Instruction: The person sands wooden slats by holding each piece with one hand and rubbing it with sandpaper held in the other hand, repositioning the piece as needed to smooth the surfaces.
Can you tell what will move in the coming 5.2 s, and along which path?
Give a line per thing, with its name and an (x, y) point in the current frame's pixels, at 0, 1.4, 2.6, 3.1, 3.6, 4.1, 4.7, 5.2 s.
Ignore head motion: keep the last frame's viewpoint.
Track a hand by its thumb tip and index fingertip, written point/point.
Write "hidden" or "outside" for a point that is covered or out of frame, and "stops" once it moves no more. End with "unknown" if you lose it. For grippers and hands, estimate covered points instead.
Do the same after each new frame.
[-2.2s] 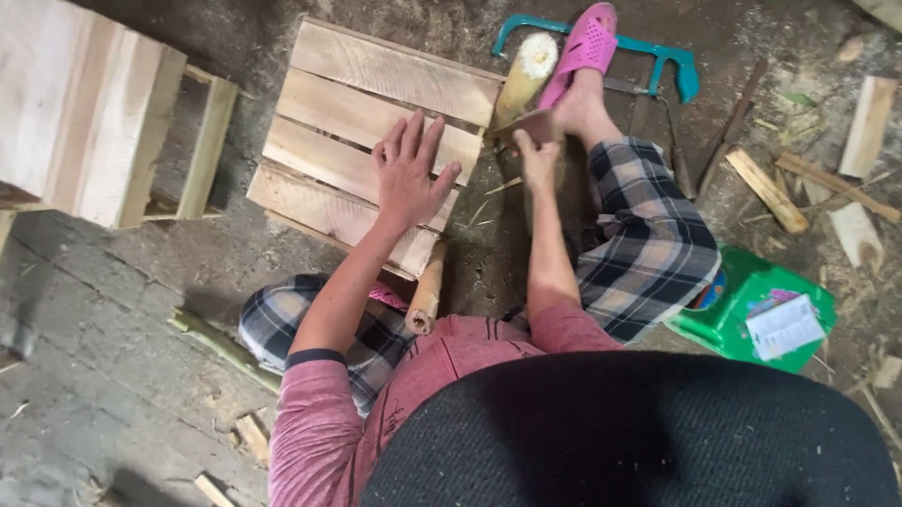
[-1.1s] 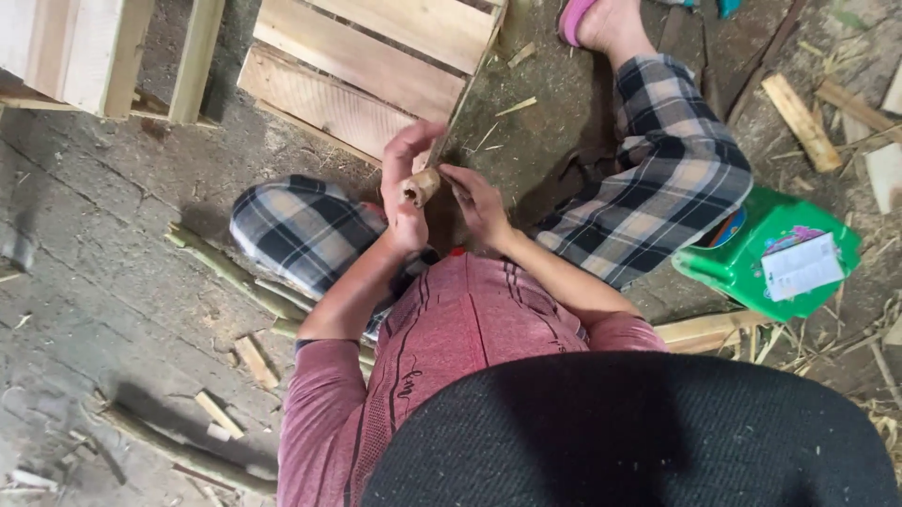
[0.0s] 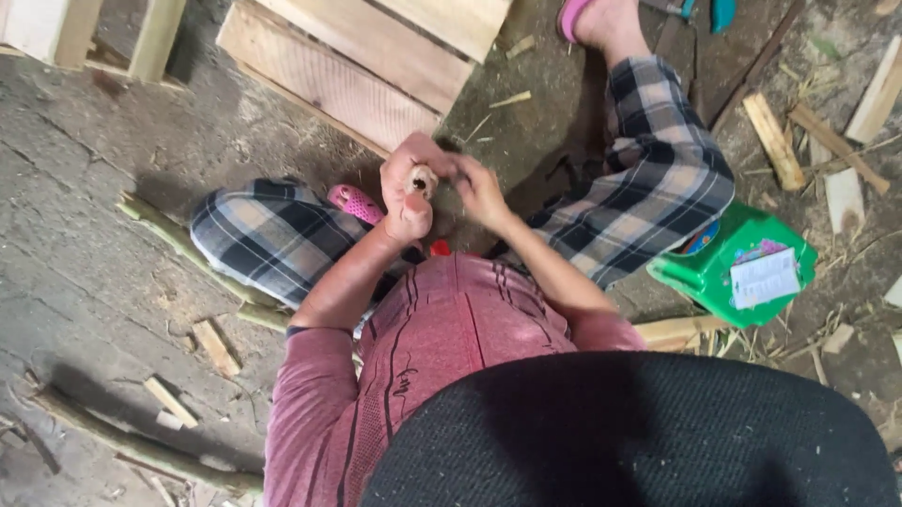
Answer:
brown sandpaper piece: (454, 176) hidden (426, 184) (415, 168) (437, 154) (447, 156) (434, 181) (367, 127)
slatted wooden chair with two round posts: (366, 42) (378, 61) (389, 63) (389, 63) (389, 63) (389, 63) (389, 63) (386, 47)
left hand: (405, 212)/(446, 173) (412, 200)/(462, 174) (419, 196)/(412, 195) (426, 177)/(410, 165) (431, 167)/(416, 154) (423, 169)/(412, 164) (431, 207)/(408, 200) (370, 140)/(330, 112)
right hand: (453, 173)/(444, 161) (435, 175)/(438, 167) (458, 195)/(461, 174) (437, 204)/(439, 169) (459, 141)/(456, 140) (464, 137)/(473, 131) (459, 179)/(468, 175) (453, 112)/(448, 87)

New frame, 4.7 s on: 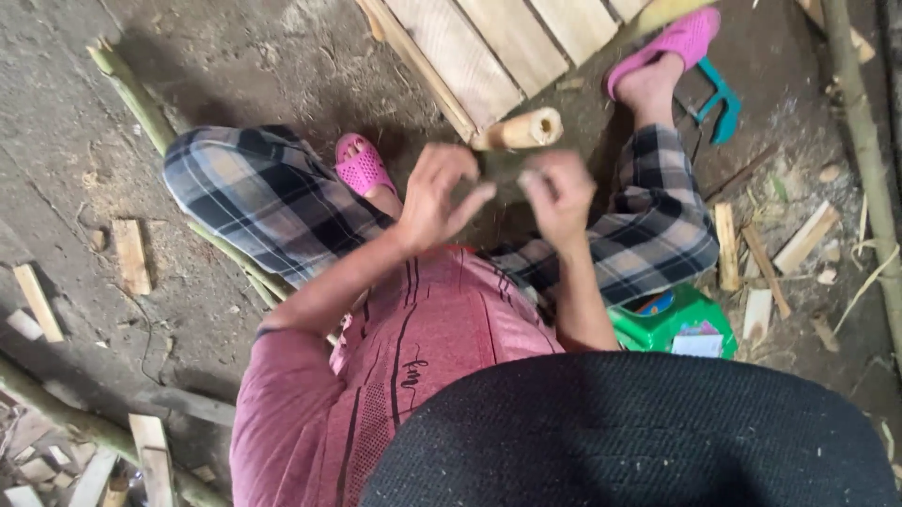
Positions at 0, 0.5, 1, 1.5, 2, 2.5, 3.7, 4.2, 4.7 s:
brown sandpaper piece: (502, 166) (448, 95) (442, 102) (443, 98) (435, 101) (441, 112) (378, 22) outside (465, 54)
slatted wooden chair with two round posts: (496, 37) (500, 32) (481, 19) (483, 21) (481, 14) (477, 8) (477, 8) outside outside
left hand: (497, 188)/(479, 174) (444, 109)/(421, 66) (456, 125)/(431, 57) (470, 123)/(454, 72) (460, 104)/(442, 65) (463, 135)/(453, 89) (387, 3)/(358, 10) outside (473, 79)/(469, 43)
right hand: (521, 173)/(529, 173) (540, 112)/(548, 89) (503, 82)/(515, 49) (500, 85)/(510, 53) (498, 81)/(505, 50) (498, 80)/(502, 50) (502, 80)/(502, 51) (513, 66)/(518, 27) (522, 68)/(528, 28)

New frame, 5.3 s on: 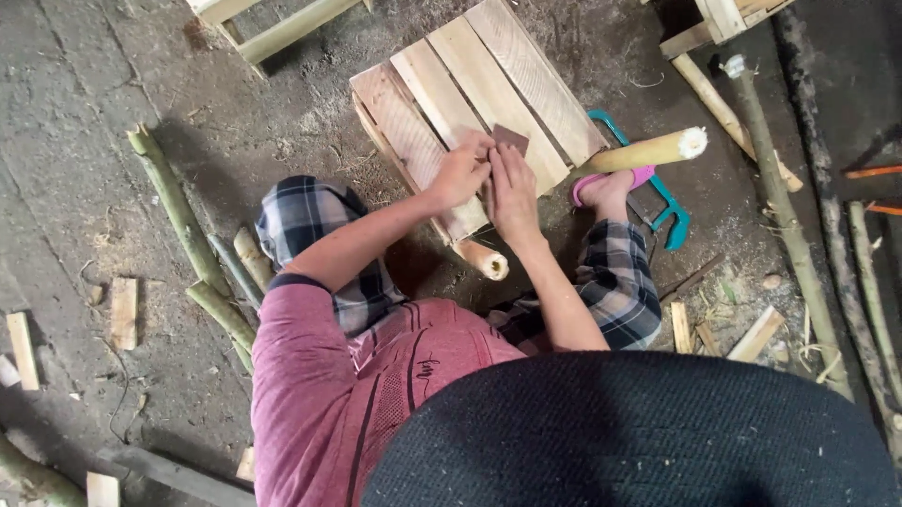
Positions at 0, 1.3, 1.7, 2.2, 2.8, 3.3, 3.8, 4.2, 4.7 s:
brown sandpaper piece: (507, 142) (568, 199) (552, 84) (596, 156) (565, 185) (486, 112) (467, 101) (506, 208) (433, 141)
slatted wooden chair with two round posts: (476, 120) (500, 129) (507, 123) (502, 126) (504, 125) (508, 128) (511, 128) (509, 128) (517, 131)
left hand: (489, 166)/(495, 143) (491, 192)/(473, 139) (496, 191)/(478, 137) (494, 189)/(475, 136) (491, 194)/(484, 143) (475, 187)/(457, 127) (459, 186)/(433, 134) (444, 171)/(400, 118) (418, 137)/(395, 100)
right hand: (482, 177)/(490, 149) (561, 222)/(558, 193) (527, 85)/(538, 65) (580, 172)/(590, 148) (559, 213)/(556, 183) (483, 138)/(476, 105) (458, 130)/(455, 99) (516, 238)/(499, 212) (441, 165)/(423, 141)

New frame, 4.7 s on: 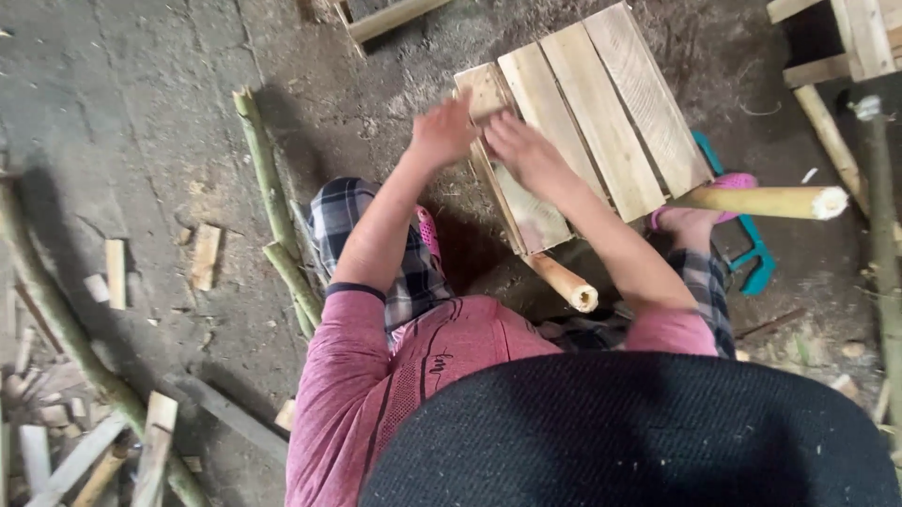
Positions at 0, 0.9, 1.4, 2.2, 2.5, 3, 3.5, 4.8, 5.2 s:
brown sandpaper piece: (495, 130) (549, 215) (527, 113) (575, 147) (594, 103) (615, 186) (660, 154) (532, 73) (503, 163)
slatted wooden chair with two round posts: (581, 130) (574, 126) (572, 117) (561, 114) (567, 115) (564, 115) (562, 114) (556, 115) (538, 121)
left hand: (482, 126)/(465, 90) (493, 150)/(491, 109) (516, 172)/(501, 113) (530, 211)/(511, 135) (531, 220)/(515, 140) (532, 207)/(518, 140) (534, 206)/(517, 141) (504, 144)/(481, 130) (470, 132)/(452, 112)
right hand: (499, 154)/(485, 128) (562, 246)/(545, 222) (526, 138)/(514, 113) (565, 163)/(559, 138) (580, 120)/(577, 94) (608, 214)/(606, 184) (637, 180)/(653, 149) (527, 91)/(524, 75) (512, 176)/(496, 156)

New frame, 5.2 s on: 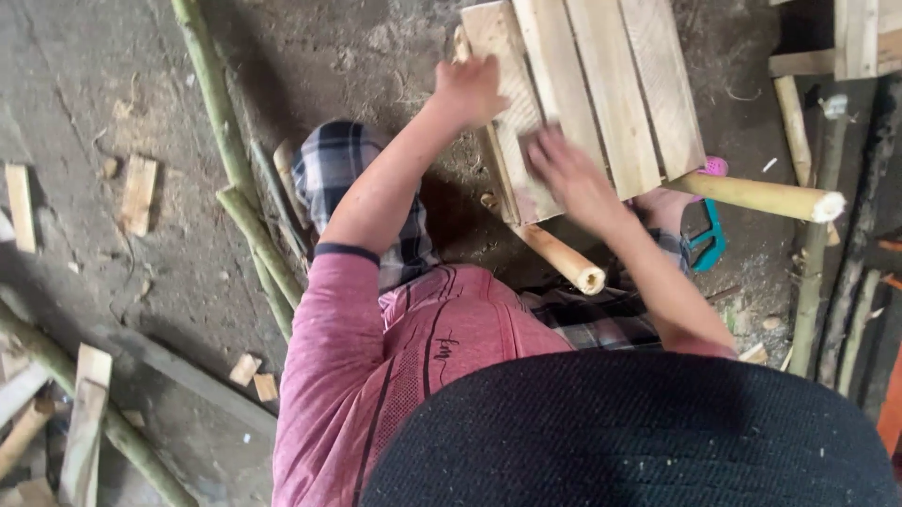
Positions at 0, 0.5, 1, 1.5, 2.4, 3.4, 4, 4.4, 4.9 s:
brown sandpaper piece: (540, 146) (545, 195) (524, 102) (559, 90) (605, 39) (653, 175) (685, 147) (674, 41) (672, 11)
slatted wooden chair with two round posts: (581, 99) (589, 94) (580, 92) (583, 92) (594, 85) (605, 86) (606, 89) (603, 90) (605, 98)
left hand: (502, 100)/(483, 71) (501, 107)/(490, 67) (494, 107)/(489, 102) (536, 209)/(525, 116) (542, 198)/(539, 109) (548, 201)/(551, 122) (550, 201)/(550, 125) (545, 202)/(547, 126) (550, 210)/(553, 133)
right hand: (547, 162)/(533, 137) (549, 238)/(541, 203) (514, 129)/(502, 103) (549, 113)/(545, 84) (584, 63)/(590, 41) (626, 201)/(651, 170) (649, 156)/(681, 140) (651, 54)/(664, 40) (635, 32)/(669, 0)

